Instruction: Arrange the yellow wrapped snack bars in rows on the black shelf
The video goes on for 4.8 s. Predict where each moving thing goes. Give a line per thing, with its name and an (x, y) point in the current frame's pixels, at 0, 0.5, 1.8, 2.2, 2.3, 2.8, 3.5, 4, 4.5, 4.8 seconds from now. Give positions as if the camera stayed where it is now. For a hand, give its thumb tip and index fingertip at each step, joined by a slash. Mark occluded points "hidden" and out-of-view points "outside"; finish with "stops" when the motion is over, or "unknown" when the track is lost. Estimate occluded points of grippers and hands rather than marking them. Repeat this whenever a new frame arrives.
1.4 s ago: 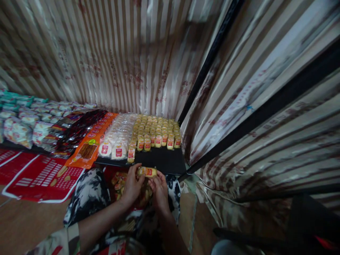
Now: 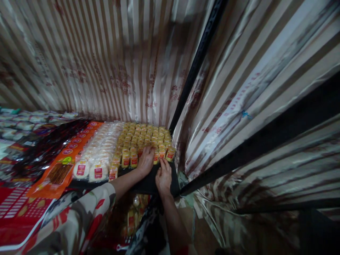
yellow wrapped snack bar: hidden hidden hidden hidden hidden hidden (132, 200) (146, 174) (159, 163) (158, 164)
left hand: (152, 155)/(157, 148) (151, 170)/(158, 162) unknown
right hand: (162, 169)/(160, 158) (163, 168)/(161, 156) (113, 207)/(111, 201) (118, 207)/(117, 203) (117, 208)/(116, 205) (120, 200)/(119, 199) (132, 206)/(132, 192) (150, 196)/(151, 182) (170, 165)/(173, 159) (170, 158)/(172, 152)

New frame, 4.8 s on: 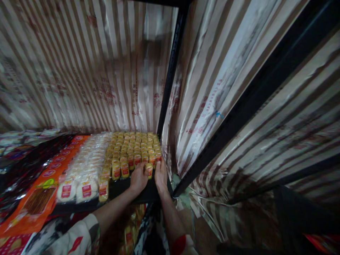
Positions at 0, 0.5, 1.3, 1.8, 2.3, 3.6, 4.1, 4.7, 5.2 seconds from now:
yellow wrapped snack bar: (149, 170) (150, 169) (154, 164) stops
left hand: (146, 170)/(148, 163) (147, 170)/(148, 162) (152, 164)/(153, 157) (152, 172)/(155, 163) (148, 179)/(153, 170) (105, 206)/(106, 204) unknown
right hand: (159, 162)/(161, 156) (158, 163)/(160, 157) (158, 174)/(156, 164) (154, 173)/(155, 164) (159, 174)/(159, 163) (104, 232)/(103, 227) (109, 232)/(106, 231) (113, 221)/(113, 220) (120, 229)/(123, 218)

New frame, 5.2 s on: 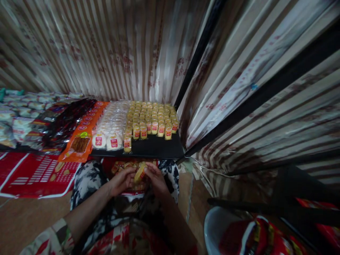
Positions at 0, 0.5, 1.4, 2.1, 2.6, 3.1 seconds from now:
yellow wrapped snack bar: (140, 172) (148, 165) (153, 138) (151, 132) stops
left hand: (138, 170)/(139, 172) (148, 167)/(147, 160) (149, 141)/(151, 135) (147, 146)/(150, 137) (145, 145)/(147, 135) (146, 143)/(145, 133)
right hand: (145, 169)/(145, 165) (150, 163)/(155, 154) (156, 142)/(156, 138) (153, 135)/(155, 133) (153, 136)/(154, 132) (153, 135)/(152, 131)

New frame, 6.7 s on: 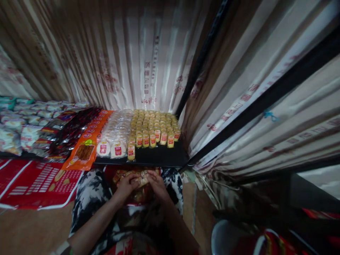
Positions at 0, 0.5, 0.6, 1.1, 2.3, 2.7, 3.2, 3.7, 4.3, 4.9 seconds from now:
yellow wrapped snack bar: (142, 179) (155, 167) (154, 164) (156, 164) (162, 140) (159, 137) stops
left hand: (140, 182)/(140, 176) (152, 173)/(152, 167) (151, 169)/(151, 166) (152, 166)/(151, 164) (154, 151)/(157, 144) stops
right hand: (147, 175)/(146, 172) (166, 163)/(161, 162) (166, 164)/(163, 160) (159, 164)/(158, 163) (161, 145)/(165, 142) (159, 143)/(160, 142) (160, 143)/(158, 142) (162, 145)/(161, 139) stops

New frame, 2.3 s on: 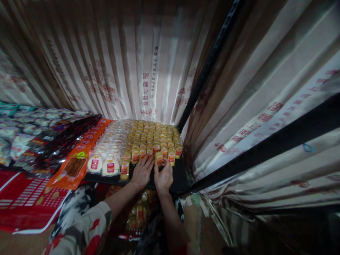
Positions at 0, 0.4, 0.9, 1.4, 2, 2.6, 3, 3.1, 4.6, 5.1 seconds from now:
yellow wrapped snack bar: (159, 159) (156, 154) stops
right hand: (158, 164)/(163, 159) (157, 161)/(158, 159) (157, 161)/(155, 159) (160, 163)/(159, 156) (159, 164)/(160, 154) (159, 164)/(161, 153) (159, 163)/(162, 153) (159, 163)/(162, 153) (169, 165)/(168, 159) (171, 163)/(173, 158)

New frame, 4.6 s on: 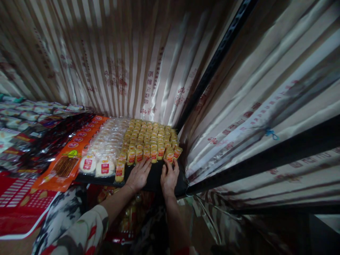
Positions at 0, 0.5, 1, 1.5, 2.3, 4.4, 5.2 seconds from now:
left hand: (146, 171)/(152, 165) (146, 172)/(151, 166) (147, 171)/(152, 166) (148, 171)/(151, 166) (149, 173)/(153, 169) (121, 193)/(124, 195) (136, 193)/(136, 187)
right hand: (166, 166)/(165, 160) (168, 164)/(170, 159) (165, 163)/(170, 156) (160, 161)/(163, 157) (163, 163)/(161, 157) (128, 193)/(127, 192) (140, 201)/(137, 195)

